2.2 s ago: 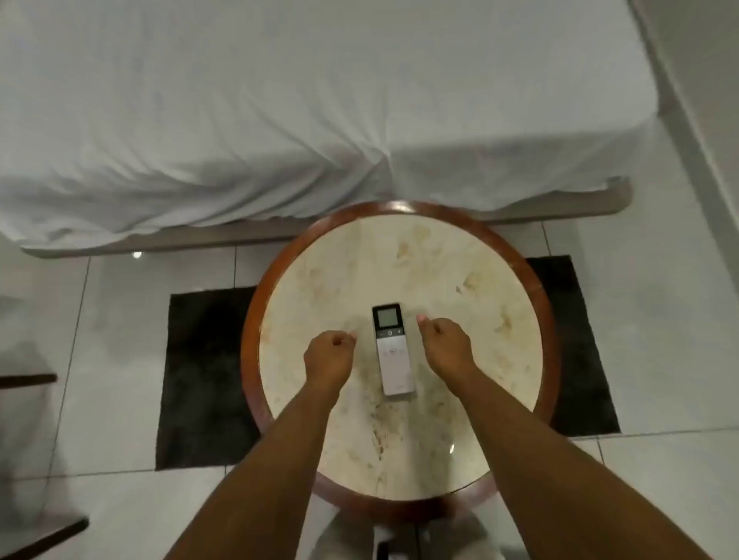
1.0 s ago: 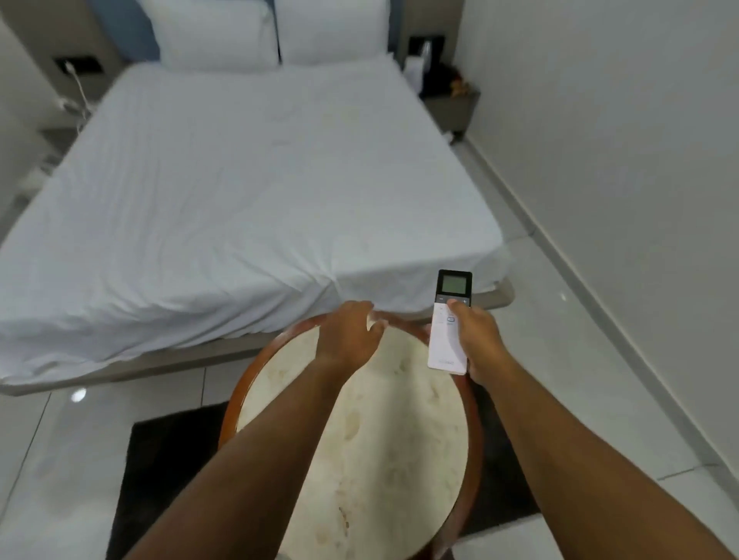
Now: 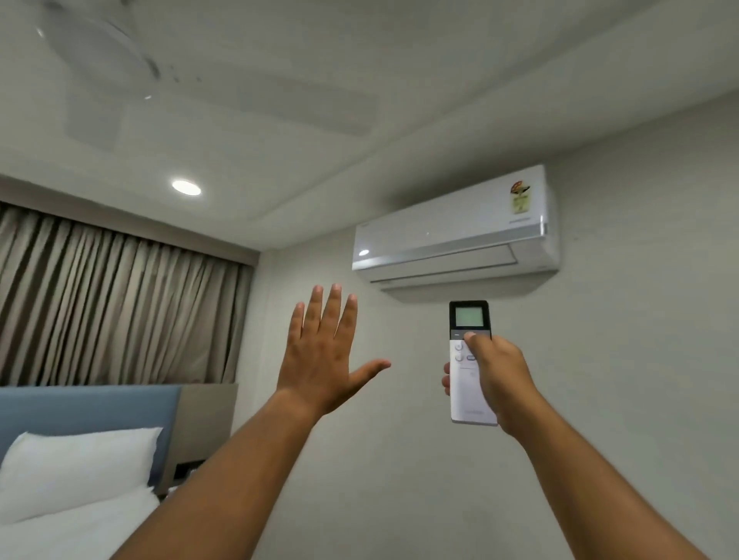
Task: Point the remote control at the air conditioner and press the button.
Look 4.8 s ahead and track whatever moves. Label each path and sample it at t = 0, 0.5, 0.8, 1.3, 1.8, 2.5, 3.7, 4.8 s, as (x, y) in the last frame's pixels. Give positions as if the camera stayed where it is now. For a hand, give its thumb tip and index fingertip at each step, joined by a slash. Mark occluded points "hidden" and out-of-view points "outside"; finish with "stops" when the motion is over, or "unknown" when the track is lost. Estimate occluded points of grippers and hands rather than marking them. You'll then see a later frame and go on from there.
white and black remote control: (472, 363) (507, 336) (524, 332) (528, 332) (522, 342) (514, 342) (507, 340) (520, 342)
left hand: (384, 359)/(347, 293) (428, 329)/(384, 266) (442, 327)/(398, 266) (447, 331)/(402, 272) (436, 333)/(390, 277) stops
right hand: (469, 340)/(459, 352) (505, 308)/(496, 320) (519, 304)/(510, 314) (524, 315)/(516, 319) (517, 328)/(509, 331) (509, 323)/(505, 321) (502, 322)/(499, 319) (515, 325)/(510, 321)

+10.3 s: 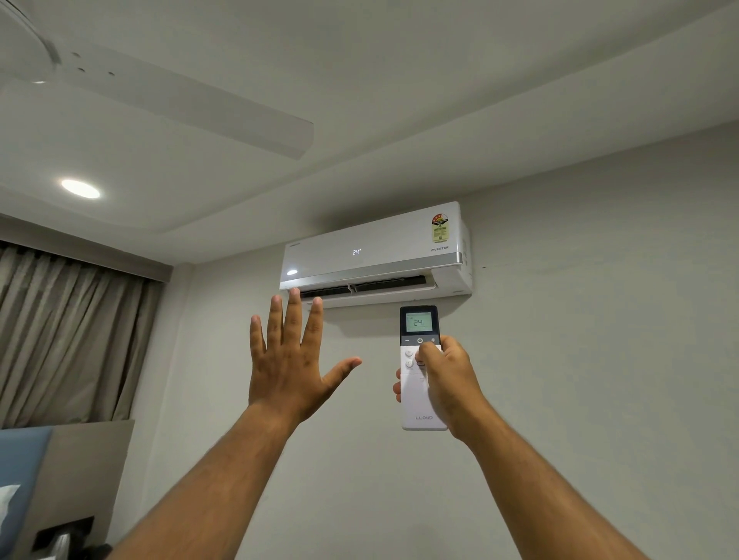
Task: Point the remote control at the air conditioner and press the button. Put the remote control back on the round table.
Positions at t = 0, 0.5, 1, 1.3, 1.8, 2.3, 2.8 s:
white and black remote control: (421, 367) (423, 373) (418, 377) (395, 377) (304, 408) outside outside
left hand: (354, 356)/(313, 298) (358, 360)/(317, 301) (354, 364)/(313, 306) (349, 348)/(312, 317) (280, 377)/(290, 402) outside outside
right hand: (418, 351)/(416, 347) (420, 356)/(418, 354) (415, 354)/(412, 356) (400, 342)/(391, 354) (308, 376)/(299, 384) (84, 539)/(71, 559) outside

